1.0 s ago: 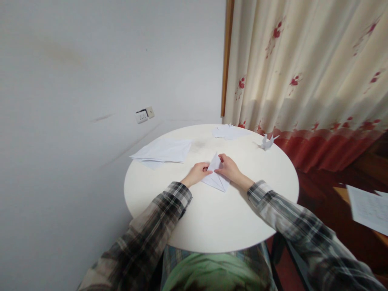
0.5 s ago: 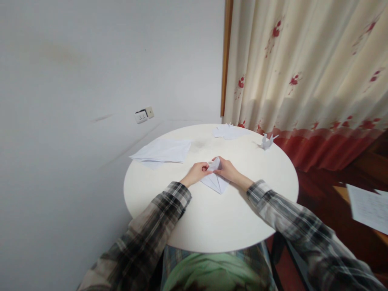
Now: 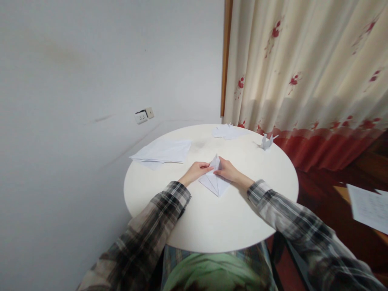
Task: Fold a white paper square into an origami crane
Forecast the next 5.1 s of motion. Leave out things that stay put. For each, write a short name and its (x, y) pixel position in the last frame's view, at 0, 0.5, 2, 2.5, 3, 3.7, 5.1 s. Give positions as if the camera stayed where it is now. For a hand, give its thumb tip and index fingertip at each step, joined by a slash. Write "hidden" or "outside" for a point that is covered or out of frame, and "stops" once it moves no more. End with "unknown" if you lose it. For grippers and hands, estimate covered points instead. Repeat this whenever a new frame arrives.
left hand: (215, 168)/(212, 172) (213, 169)/(210, 172) (214, 167)/(211, 169) (215, 165)/(214, 167) (215, 163)/(215, 165) (212, 160)/(213, 160) (211, 171)/(207, 170)

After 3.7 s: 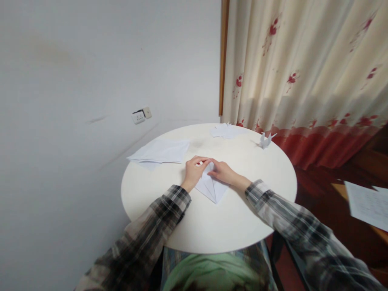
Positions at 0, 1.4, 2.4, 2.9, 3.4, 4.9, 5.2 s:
white folded origami paper: (212, 184) (213, 178) (217, 176) (218, 175) (218, 175) (214, 174) (214, 174)
left hand: (210, 160)/(211, 160) (209, 172)/(205, 170) (215, 175)/(215, 166) (215, 175)/(218, 168) (216, 176)/(214, 163) (209, 169)/(209, 166) (211, 169)/(212, 165)
right hand: (209, 174)/(206, 161) (213, 170)/(215, 164) (217, 164)/(214, 161) (218, 167)/(214, 163) (218, 163)/(222, 165) (217, 169)/(216, 159) (217, 168)/(217, 164)

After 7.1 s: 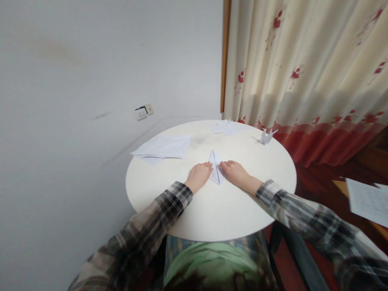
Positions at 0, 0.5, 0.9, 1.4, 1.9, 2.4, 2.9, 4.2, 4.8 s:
white folded origami paper: (215, 169) (216, 169) (217, 172) (219, 173) (213, 166) (212, 166) (213, 166) (206, 160) (207, 161)
left hand: (211, 169)/(212, 167) (211, 169)/(216, 164) (211, 170)/(217, 167) (209, 172)/(217, 166) (214, 171)/(212, 165) (211, 172)/(215, 166) (213, 175)/(215, 166) (198, 157)/(199, 152) (201, 167)/(205, 161)
right hand: (225, 170)/(223, 170) (224, 169)/(219, 167) (216, 166)/(212, 162) (216, 158)/(212, 156) (216, 162)/(215, 154) (216, 168)/(216, 153) (214, 168)/(215, 153) (222, 152)/(221, 147) (219, 158)/(218, 149)

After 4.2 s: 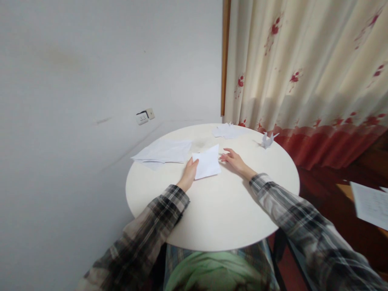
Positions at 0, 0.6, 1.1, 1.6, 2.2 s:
white folded origami paper: (207, 163) (208, 164) (212, 171) (214, 173) (211, 171)
left hand: (199, 160)/(200, 155) (202, 170)/(206, 164) (213, 176)/(214, 167) (214, 181)/(216, 166) (206, 164)/(208, 160)
right hand: (223, 155)/(222, 150) (220, 161)/(219, 152) (219, 167)/(210, 165) (217, 168)/(211, 165) (215, 167)/(212, 167)

